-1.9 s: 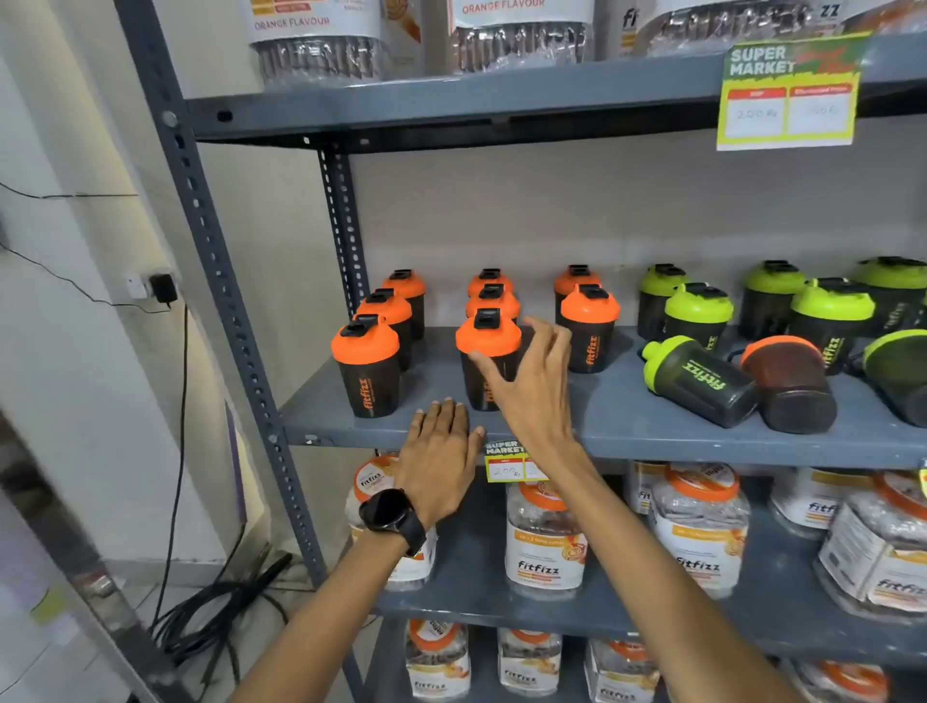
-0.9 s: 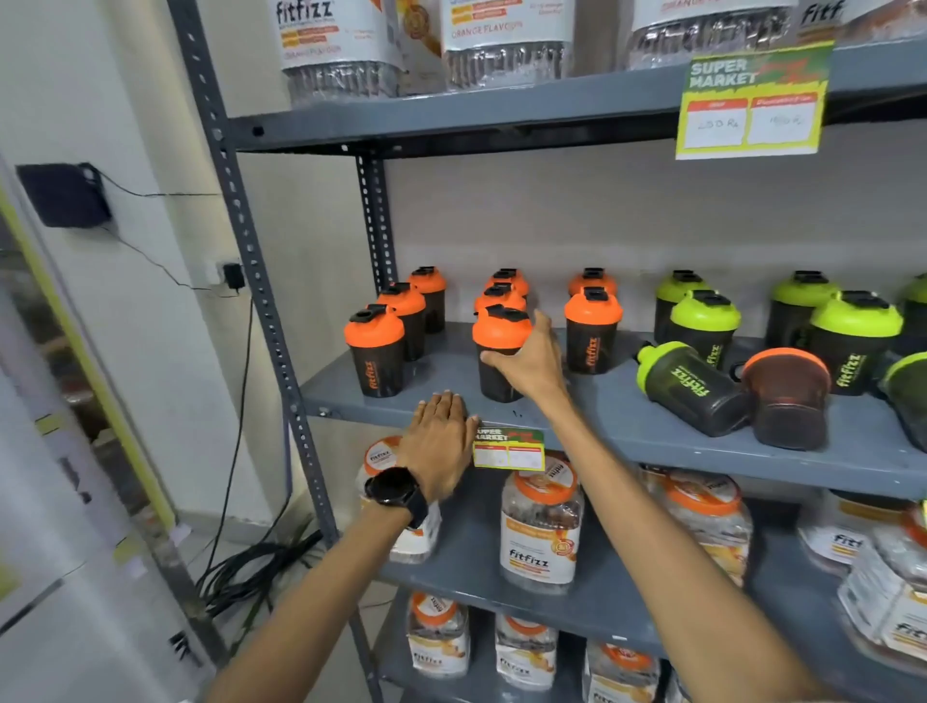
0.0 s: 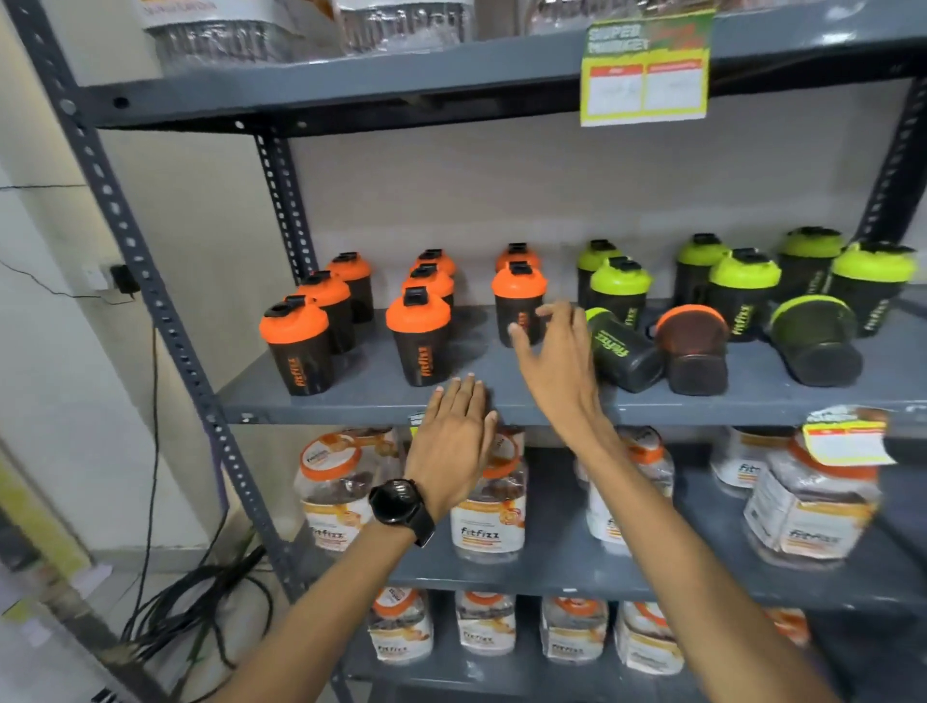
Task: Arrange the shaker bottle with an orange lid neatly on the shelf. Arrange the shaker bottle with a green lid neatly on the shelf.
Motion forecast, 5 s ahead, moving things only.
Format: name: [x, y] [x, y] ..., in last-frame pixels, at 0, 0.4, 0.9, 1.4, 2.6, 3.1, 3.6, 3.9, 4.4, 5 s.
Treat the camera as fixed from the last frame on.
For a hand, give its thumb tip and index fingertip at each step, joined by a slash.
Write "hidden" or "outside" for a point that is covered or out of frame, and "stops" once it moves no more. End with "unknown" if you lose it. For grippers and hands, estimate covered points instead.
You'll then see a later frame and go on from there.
black shaker bottle with orange lid: [694, 348] [688, 353] [701, 351] [643, 292] [522, 335] stops
black shaker bottle with green lid: [620, 349] [620, 349] [620, 349] [620, 349] [599, 349] [588, 347] [652, 325] [643, 333] stops
left hand: [490, 413]/[478, 382] [573, 400]/[555, 375] [572, 404]/[553, 377] [522, 406]/[506, 381] [551, 421]/[530, 389] [601, 417]/[577, 386] [620, 410]/[597, 384] [623, 405]/[598, 381] [627, 407]/[604, 378] [772, 395]/[739, 376]
right hand: [514, 328]/[540, 318] [695, 299]/[745, 298] [685, 317]/[703, 330] [613, 306]/[690, 258] [597, 319]/[607, 289] [602, 365]/[596, 302] [653, 335]/[697, 271] [634, 347]/[683, 287] [656, 331]/[706, 296] [823, 292]/[872, 304]

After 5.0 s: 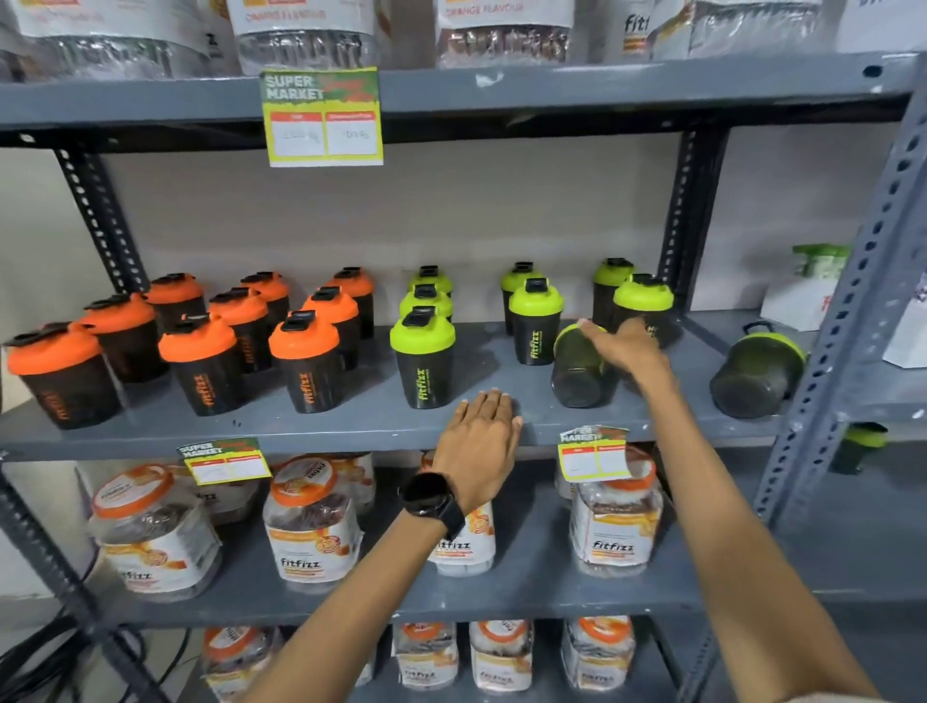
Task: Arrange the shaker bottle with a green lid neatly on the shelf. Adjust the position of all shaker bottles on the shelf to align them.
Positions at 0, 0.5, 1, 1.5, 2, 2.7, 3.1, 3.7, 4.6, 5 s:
black shaker bottle with green lid: [582, 365] [582, 367] [558, 353] [558, 350] stops
black shaker bottle with green lid: [758, 373] [758, 373] [758, 373] [758, 373] [756, 373] [708, 373] [684, 345] stops
left hand: [515, 418]/[505, 399] [528, 410]/[513, 393] [525, 410]/[512, 388] [528, 418]/[510, 396] [537, 415]/[518, 411] [537, 416]/[518, 406] [540, 416]/[519, 406] [557, 397]/[513, 363] [576, 382]/[528, 359] [583, 381]/[532, 358]
right hand: [577, 321]/[631, 331] [567, 338]/[594, 341] [528, 361]/[585, 316] [588, 339]/[626, 323] [694, 349]/[743, 320] [672, 359]/[692, 324] [665, 343]/[696, 311] [669, 367]/[736, 343] [667, 378]/[705, 346] [665, 374]/[693, 355]

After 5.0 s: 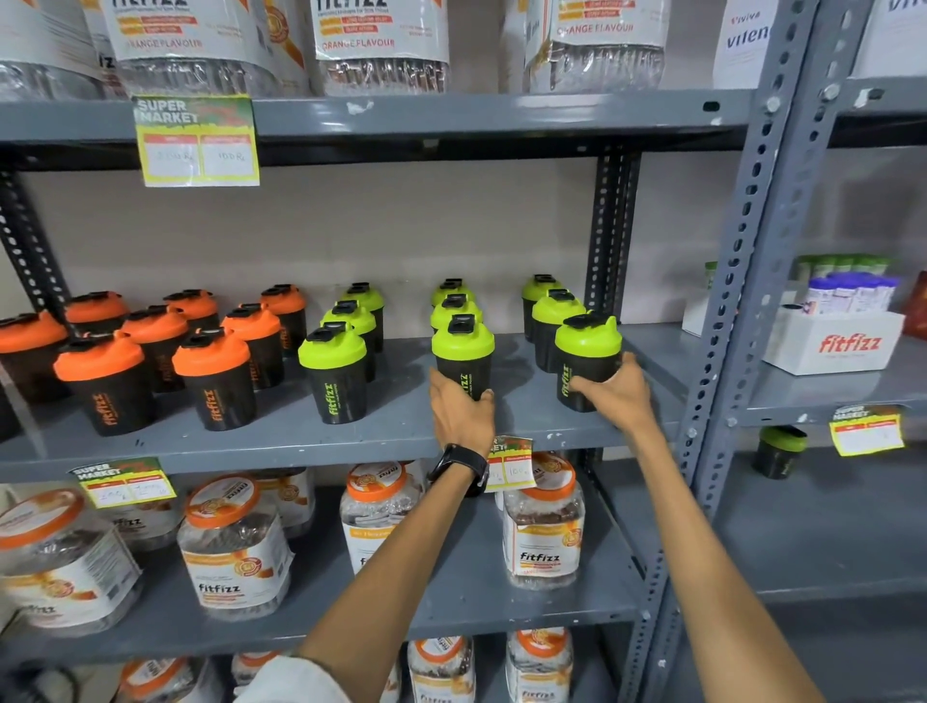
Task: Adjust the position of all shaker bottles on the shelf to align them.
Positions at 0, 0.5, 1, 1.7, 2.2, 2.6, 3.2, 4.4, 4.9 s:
black shaker bottle with green lid: [588, 361] [586, 355] [585, 354] [577, 356] [577, 356] [577, 356] [577, 360] [530, 364] [530, 364]
left hand: [490, 392]/[444, 371] [489, 392]/[447, 371] [490, 389]/[436, 366] [487, 394]/[435, 370] [488, 393]/[435, 373] [490, 394]/[433, 373] [497, 392]/[422, 368] [240, 405]/[194, 386] [239, 409]/[199, 384]
right hand: [567, 384]/[596, 365] [555, 385]/[611, 363] [548, 382]/[615, 363] [546, 390]/[597, 369] [549, 389]/[599, 368] [548, 390]/[599, 368] [545, 383]/[609, 367] [305, 395]/[362, 374] [296, 404]/[352, 384]

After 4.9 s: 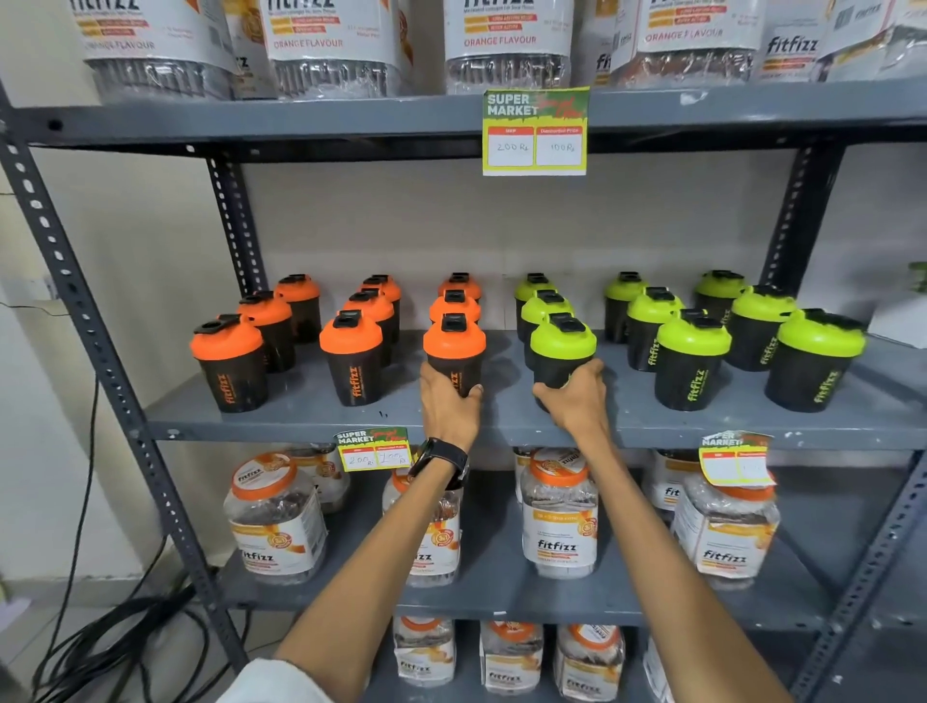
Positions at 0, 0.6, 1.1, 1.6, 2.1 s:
left hand: [480, 389]/[439, 364] [432, 407]/[395, 382] [271, 380]/[180, 374] [262, 386]/[213, 370] [256, 386]/[212, 368]
right hand: [535, 387]/[581, 371] [526, 402]/[555, 375] [339, 388]/[389, 358] [322, 379]/[372, 364] [311, 380]/[359, 364]

